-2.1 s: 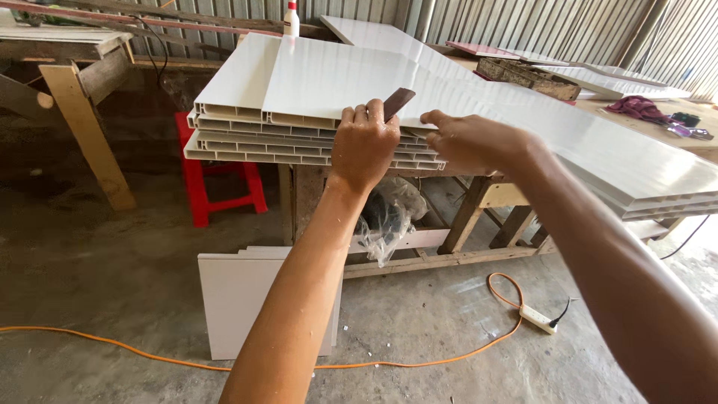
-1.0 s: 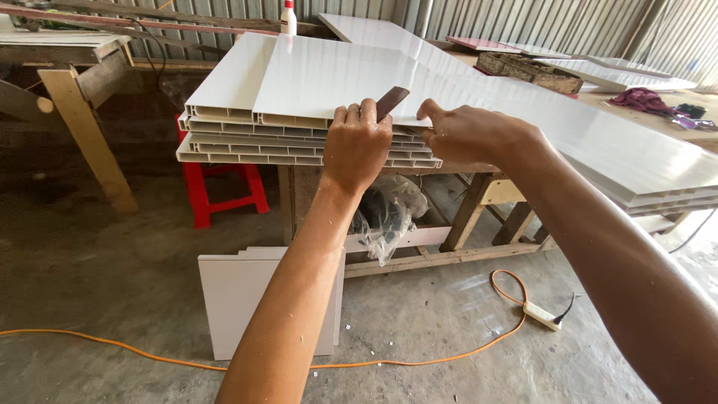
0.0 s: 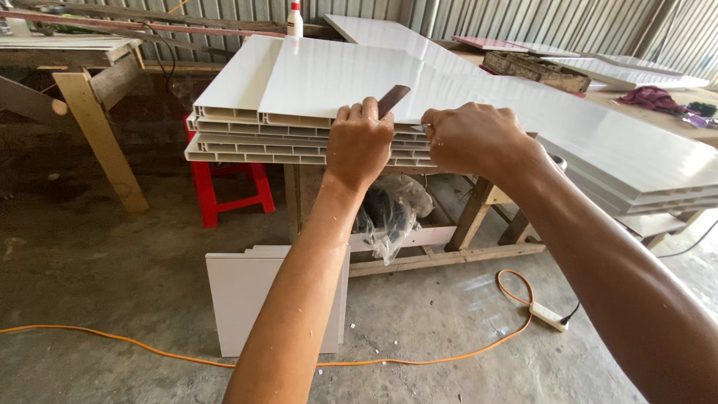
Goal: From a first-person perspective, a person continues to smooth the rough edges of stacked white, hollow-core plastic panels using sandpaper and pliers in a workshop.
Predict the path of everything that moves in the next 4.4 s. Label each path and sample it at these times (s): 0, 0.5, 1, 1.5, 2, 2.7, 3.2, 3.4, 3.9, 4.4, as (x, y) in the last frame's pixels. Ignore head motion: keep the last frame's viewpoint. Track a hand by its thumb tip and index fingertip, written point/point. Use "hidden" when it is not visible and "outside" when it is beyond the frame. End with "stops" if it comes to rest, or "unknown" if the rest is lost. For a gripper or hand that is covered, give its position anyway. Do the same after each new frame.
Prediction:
folded brown sandpaper: (392, 100) (391, 99) (390, 99) (389, 99) (398, 99) (411, 125) (410, 121) (407, 120) (418, 117) (408, 116)
metal pliers: (424, 131) (426, 130) (415, 134) (466, 178) (517, 223) (462, 150) hidden hidden hidden hidden
white hollow-core plastic panel: (371, 81) (371, 81) (370, 82) (369, 82) (384, 84) (404, 83) (404, 83) (407, 82) (402, 80) (408, 80)
left hand: (386, 126)/(383, 125) (387, 126)/(383, 123) (385, 126)/(382, 121) (387, 129)/(382, 122) (390, 118)/(379, 126) (415, 131)/(408, 135) (413, 128)/(406, 134) (412, 129)/(409, 135) (409, 131)/(407, 135) (413, 139)/(414, 143)
right hand: (427, 154)/(431, 130) (436, 138)/(430, 122) (436, 130)/(434, 112) (447, 139)/(434, 107) (524, 236)/(535, 228) (456, 167)/(461, 145) (474, 126)/(480, 122) (473, 114)/(478, 108) (480, 109)/(474, 99) (540, 154)/(562, 115)

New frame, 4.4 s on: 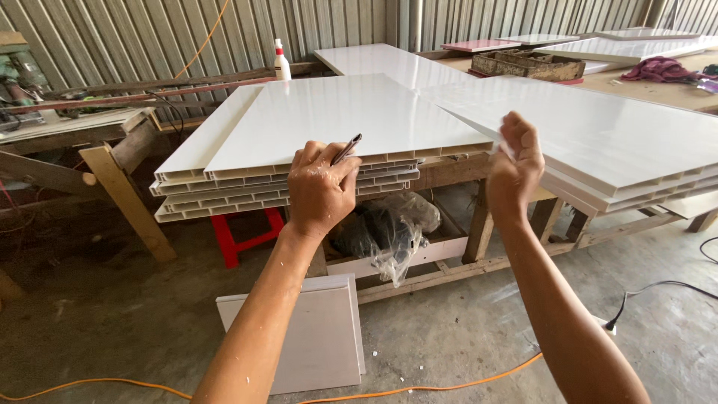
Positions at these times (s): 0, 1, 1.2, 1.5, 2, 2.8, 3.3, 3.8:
folded brown sandpaper: (348, 148) (404, 168) (389, 161) (371, 164) (367, 163) stops
white hollow-core plastic panel: (340, 116) (324, 118) (317, 117) (309, 122) (308, 123) (309, 123) (321, 118) (319, 119)
left hand: (357, 169)/(359, 173) (350, 171)/(338, 150) (349, 165)/(333, 153) (352, 166)/(328, 153) (350, 162)/(327, 151) (356, 169)/(324, 154) (353, 170)/(326, 157) (359, 167)/(328, 159)
right hand: (498, 160)/(508, 119) (405, 203)/(412, 163) (399, 178)/(386, 165) (388, 172)/(381, 171) (379, 171)/(369, 176) (384, 176)/(377, 175) (390, 187)/(384, 180) (389, 186)/(386, 180)

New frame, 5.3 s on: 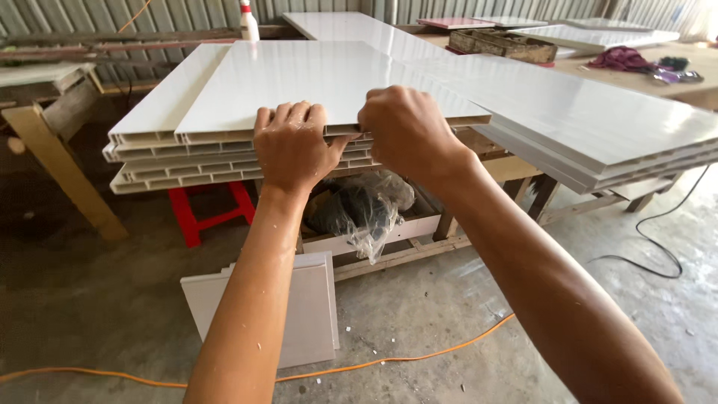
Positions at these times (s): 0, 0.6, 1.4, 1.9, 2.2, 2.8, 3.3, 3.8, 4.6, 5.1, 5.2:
right hand: (389, 149)/(378, 141) (381, 146)/(371, 145) (388, 151)/(381, 151) (386, 147)/(379, 151) (386, 150)/(376, 146) (390, 146)/(374, 147) (390, 162)/(383, 150) (403, 145)/(388, 149) (397, 151)/(379, 148) (393, 152)/(371, 151) (392, 162)/(374, 152)

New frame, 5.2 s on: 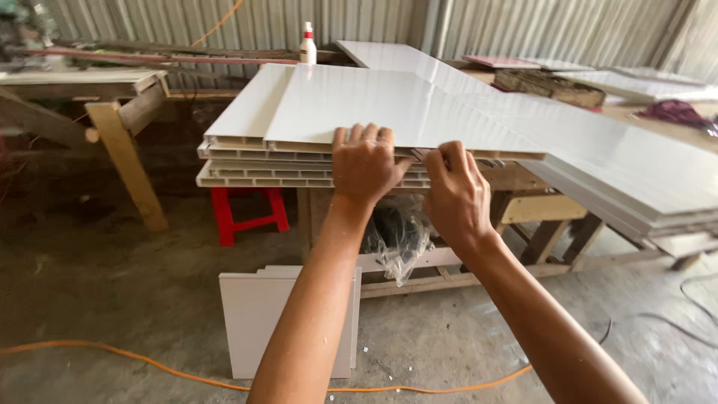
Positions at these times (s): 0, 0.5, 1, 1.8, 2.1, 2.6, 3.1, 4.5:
folded brown sandpaper: (420, 155) (420, 157) (460, 180) (514, 212) (513, 176) hidden hidden hidden
white hollow-core plastic panel: (381, 107) (378, 108) (390, 108) (397, 110) (414, 107) (395, 107) (406, 105) outside
left hand: (418, 164)/(388, 141) (414, 161)/(387, 140) (415, 161)/(388, 141) (417, 164)/(387, 145) (423, 166)/(387, 148) (412, 167)/(386, 146) (334, 136)/(321, 149) (587, 207)/(559, 197)
right hand: (449, 188)/(434, 177) (447, 175)/(428, 167) (441, 174)/(424, 169) (536, 219)/(534, 208) (503, 182)/(509, 187) (465, 161)/(479, 147) (557, 165)/(525, 153) outside

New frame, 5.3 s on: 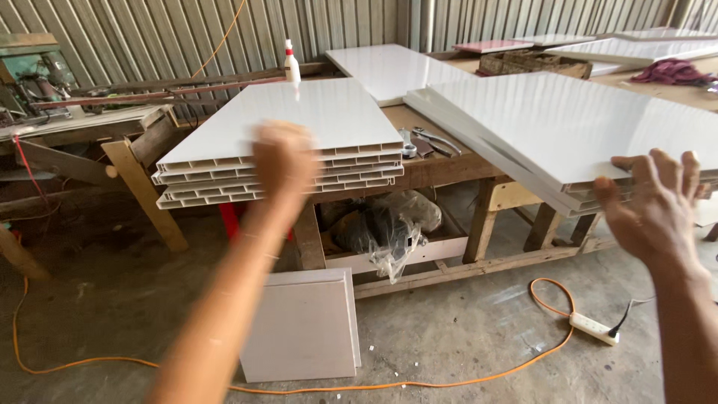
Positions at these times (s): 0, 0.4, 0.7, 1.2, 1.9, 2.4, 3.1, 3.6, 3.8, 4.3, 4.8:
metal pliers: (436, 141) (436, 141) (436, 141) (436, 141) (436, 141) (436, 141) (436, 141) (436, 141) (437, 141) (457, 154) (487, 175)
white hollow-core plastic panel: (583, 118) (552, 119) (536, 119) stops
white hollow-core plastic panel: (289, 116) (289, 116) (278, 116) (269, 121) (276, 124) (279, 125) (286, 124) (291, 124) (290, 126) (286, 126) (280, 127)
left hand: (286, 144)/(302, 157) (197, 154)/(180, 153) (194, 158)/(171, 181) (178, 151)/(183, 150) (145, 183)/(173, 163) (165, 198)/(173, 168) (337, 180)/(323, 154) (336, 182)/(320, 155) (340, 189)/(323, 155) (322, 172)/(320, 156) (320, 175)/(323, 160)
right hand: (602, 188)/(618, 169) (604, 185)/(616, 168) (451, 175)/(463, 132) (376, 162)/(378, 139) (420, 162)/(417, 143) (414, 166)/(401, 150) (448, 152)/(451, 136) (435, 149)/(440, 147) (438, 155)/(450, 152) (437, 162)/(443, 163) (478, 194)/(464, 208)

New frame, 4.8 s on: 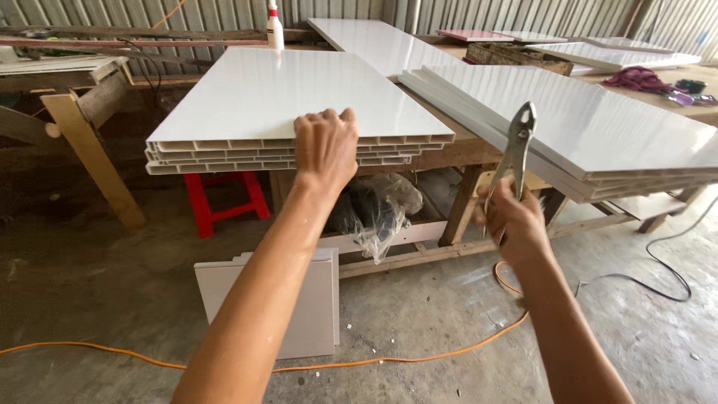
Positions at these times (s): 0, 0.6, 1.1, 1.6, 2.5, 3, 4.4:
metal pliers: (514, 160) (474, 173) (469, 167) (455, 162) (452, 154) (475, 157) (473, 161)
left hand: (334, 148)/(337, 133) (393, 137)/(400, 120) (395, 137)/(401, 119) (394, 138)/(400, 121) (386, 134)/(395, 124) stops
right hand: (505, 179)/(485, 192) (488, 218)/(486, 206) (500, 220)/(492, 198) (451, 197)/(481, 188) (471, 195)/(481, 206) (492, 183)/(510, 176) (481, 191)/(513, 176)

